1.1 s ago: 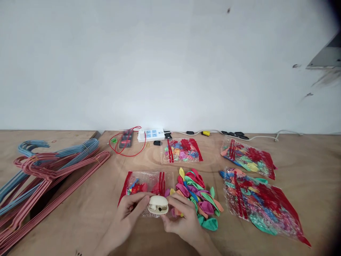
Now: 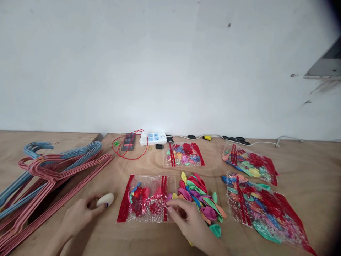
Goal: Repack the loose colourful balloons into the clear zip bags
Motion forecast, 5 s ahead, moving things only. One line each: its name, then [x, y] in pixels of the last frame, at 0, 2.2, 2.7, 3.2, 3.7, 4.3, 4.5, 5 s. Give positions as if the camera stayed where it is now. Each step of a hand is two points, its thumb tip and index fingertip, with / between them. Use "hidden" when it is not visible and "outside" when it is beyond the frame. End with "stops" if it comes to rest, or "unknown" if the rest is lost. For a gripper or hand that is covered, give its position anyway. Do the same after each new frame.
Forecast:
cream earbud case: [106, 201] [109, 180] stops
clear and red zip bag: [147, 198] [147, 198] [147, 198] [147, 198] [147, 191] [142, 191] [140, 188] [139, 188]
right hand: [169, 208]/[166, 208] [213, 190]/[191, 189] [215, 192]/[195, 191] [199, 198]/[195, 192] [184, 190]/[184, 193] [178, 194]/[173, 188] [178, 197]/[175, 198] [174, 197]/[172, 193]

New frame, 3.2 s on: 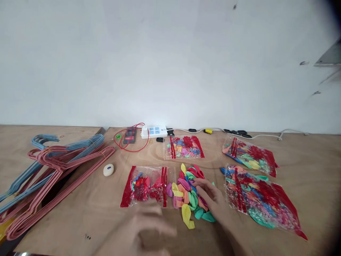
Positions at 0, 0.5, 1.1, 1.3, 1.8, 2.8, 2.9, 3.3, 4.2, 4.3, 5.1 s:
clear and red zip bag: [147, 186] [148, 180] [144, 180] [141, 178] stops
purple balloon: [170, 190] [170, 190] [170, 190] [170, 190] [166, 189] [169, 183] [169, 182] [169, 182] [172, 174] [171, 167] [153, 172]
left hand: [166, 236]/[173, 210] [151, 189]/[154, 166] [143, 188]/[146, 166] [141, 185]/[143, 164] [141, 184]/[144, 164] [142, 184]/[143, 166] [142, 184]/[144, 166] [142, 184]/[144, 166] [142, 184]/[144, 166] [142, 185]/[144, 167] [148, 189]/[151, 176]
right hand: [197, 186]/[193, 182] [184, 180]/[184, 182] [177, 183]/[172, 178] [177, 185]/[174, 187] [173, 186]/[171, 182] [176, 189]/[168, 184] [178, 187]/[170, 182] [179, 186]/[172, 179] [177, 185]/[171, 179] [177, 179]/[171, 173] [159, 181]/[154, 178]

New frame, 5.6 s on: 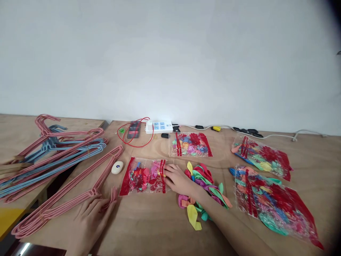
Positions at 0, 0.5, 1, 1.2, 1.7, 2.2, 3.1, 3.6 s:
clear and red zip bag: [144, 177] [144, 177] [144, 177] [144, 177] [145, 177] [145, 175] [149, 171] [152, 170]
bundle of pink hangers: [76, 194] [66, 185] [68, 180] [67, 182] [80, 176] stops
left hand: [112, 204]/[110, 201] [101, 185]/[100, 186] [106, 167]/[103, 171] [108, 172]/[105, 170] [160, 205]/[163, 169] [159, 178]/[164, 178] [171, 185]/[171, 179] [152, 167]/[152, 155]
right hand: [164, 178]/[160, 176] [164, 178]/[160, 176] [164, 178]/[160, 177] [164, 178]/[161, 177] [174, 177]/[162, 176] [202, 170]/[194, 166] [199, 180]/[198, 182] [206, 170]/[201, 164]

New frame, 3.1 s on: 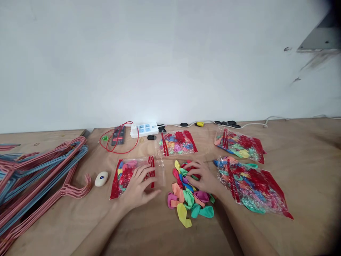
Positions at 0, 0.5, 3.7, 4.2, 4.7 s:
left hand: [158, 188]/[158, 181] [139, 172]/[138, 159] unknown
right hand: [186, 177]/[185, 179] [190, 167]/[186, 161] unknown

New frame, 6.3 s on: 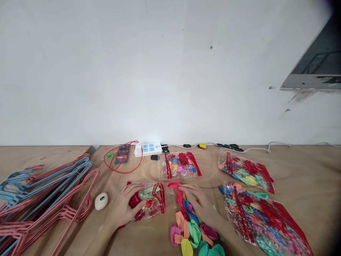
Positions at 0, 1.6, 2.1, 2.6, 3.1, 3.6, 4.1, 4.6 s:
bundle of pink hangers: [56, 217] hidden hidden [55, 177] [56, 177] [59, 182] stops
bundle of blue hangers: [45, 191] [45, 191] [37, 187] [32, 185] [31, 184] [46, 182] stops
red balloon: [175, 186] [149, 197] [149, 197] [149, 197] [149, 197] [149, 197] hidden hidden
blue balloon: hidden [221, 189] [221, 189] [221, 189] [221, 189] [221, 189] [221, 189] [198, 181]
right hand: [185, 190]/[177, 189] [191, 192]/[187, 192] [191, 193]/[187, 192] [191, 194]/[187, 193] [191, 193]/[186, 193] [194, 190]/[189, 190] [186, 206]/[186, 208] [205, 181]/[204, 182]

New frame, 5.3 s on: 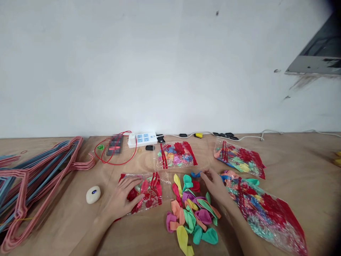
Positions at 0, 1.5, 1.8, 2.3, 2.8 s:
blue balloon: [196, 175] [181, 173] [176, 175] [157, 183] [146, 188]
yellow balloon: [177, 182] [178, 178] [175, 178] [157, 189] [139, 190]
right hand: [199, 172]/[201, 174] [180, 187]/[175, 182] [179, 187]/[174, 179] [157, 186]/[153, 191] [166, 175]/[159, 179]

